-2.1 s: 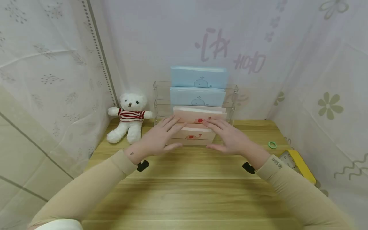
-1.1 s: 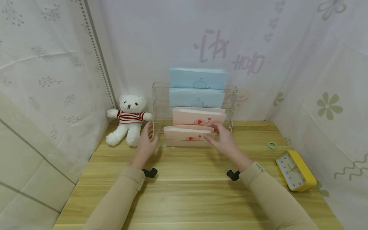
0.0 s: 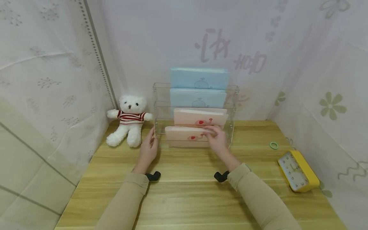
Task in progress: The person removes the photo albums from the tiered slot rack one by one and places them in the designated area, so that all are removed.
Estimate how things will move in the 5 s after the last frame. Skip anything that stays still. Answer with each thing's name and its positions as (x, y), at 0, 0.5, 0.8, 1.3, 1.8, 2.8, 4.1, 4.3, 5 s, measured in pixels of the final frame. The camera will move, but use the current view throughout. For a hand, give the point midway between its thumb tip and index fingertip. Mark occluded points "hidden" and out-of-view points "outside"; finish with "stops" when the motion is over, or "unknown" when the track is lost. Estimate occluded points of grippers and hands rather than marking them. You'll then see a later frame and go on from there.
pink elephant photo album: (190, 137) (194, 131) (195, 149) (196, 161) (196, 177) (198, 189) (192, 201) stops
right hand: (199, 130) (207, 125) (207, 138) (206, 149) (204, 163) (203, 176) (218, 111) (214, 111) (205, 116)

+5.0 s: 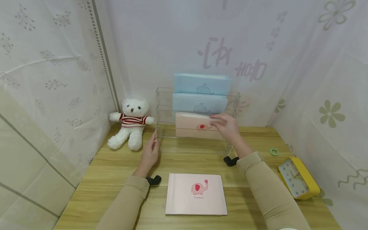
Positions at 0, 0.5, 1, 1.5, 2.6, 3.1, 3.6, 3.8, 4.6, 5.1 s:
pink elephant photo album: (200, 126) (200, 117) (197, 140) (196, 155) (192, 164) (193, 168) stops
right hand: (206, 120) (211, 113) (207, 131) (203, 145) (201, 157) (202, 162) (202, 164) (201, 162) (223, 102) (217, 98)

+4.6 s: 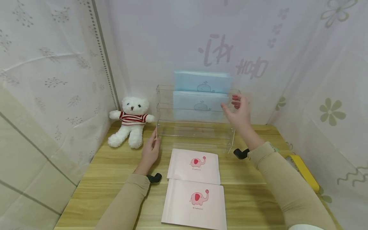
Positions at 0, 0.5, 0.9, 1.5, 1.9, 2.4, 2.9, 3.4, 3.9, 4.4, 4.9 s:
blue whale photo album: (200, 106) (200, 106) (200, 106) (200, 106) (223, 93) (253, 111) (262, 119) (263, 127) (245, 137) (242, 138) (241, 139)
right hand: (223, 99) (217, 95) (208, 97) (211, 96) (237, 91) (274, 120) (279, 133) (276, 139) (257, 143) (253, 142) (250, 145)

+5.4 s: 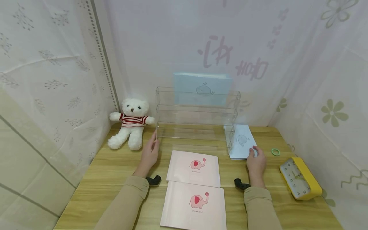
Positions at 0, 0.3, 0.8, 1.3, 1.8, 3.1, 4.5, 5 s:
blue whale photo album: (202, 89) (202, 89) (202, 89) (202, 89) (202, 89) (203, 76) (248, 163) (250, 171)
right hand: (250, 149) (249, 149) (250, 148) (238, 113) (210, 76) (216, 67) (256, 154) (257, 160)

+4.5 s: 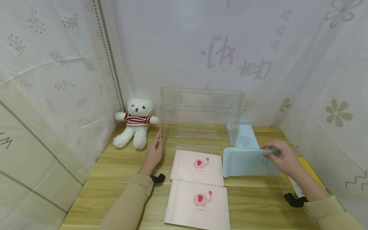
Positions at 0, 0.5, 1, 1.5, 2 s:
blue whale photo album: (252, 162) (253, 170) (254, 172) (254, 175) (254, 177)
right hand: (260, 153) (260, 159) (259, 161) (258, 163) (257, 165)

